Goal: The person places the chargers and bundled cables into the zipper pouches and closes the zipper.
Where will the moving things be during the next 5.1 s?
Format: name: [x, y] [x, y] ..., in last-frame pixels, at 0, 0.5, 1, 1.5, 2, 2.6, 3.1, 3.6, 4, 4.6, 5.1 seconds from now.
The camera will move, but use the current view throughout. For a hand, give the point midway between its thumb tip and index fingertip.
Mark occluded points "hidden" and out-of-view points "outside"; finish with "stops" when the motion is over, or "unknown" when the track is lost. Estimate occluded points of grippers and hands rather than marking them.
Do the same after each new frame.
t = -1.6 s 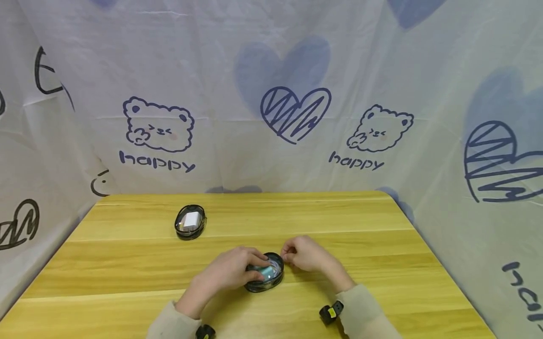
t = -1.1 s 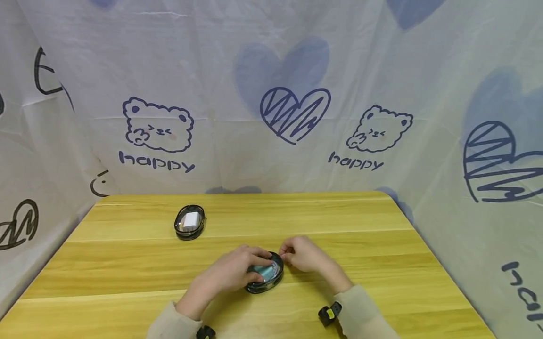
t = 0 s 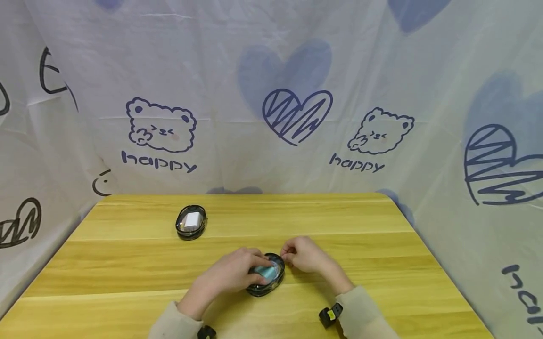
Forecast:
right hand: [281, 253] [282, 254] [285, 256] [284, 257] [280, 252] [285, 256] [286, 262] [281, 256] [282, 258] [282, 259] [278, 264]

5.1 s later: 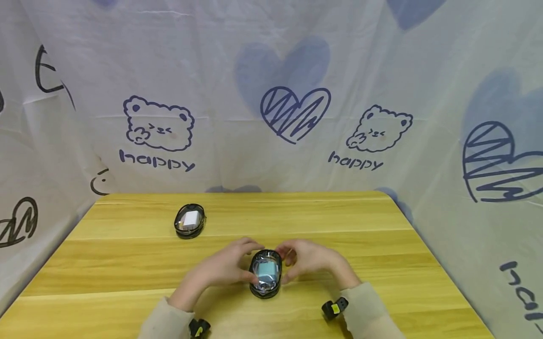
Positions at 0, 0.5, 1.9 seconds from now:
black oval clear zipper pouch with teal charger: [266, 274] [265, 274] [242, 224]
left hand: [261, 260] [258, 266] [232, 223]
right hand: [277, 263] [272, 266] [252, 218]

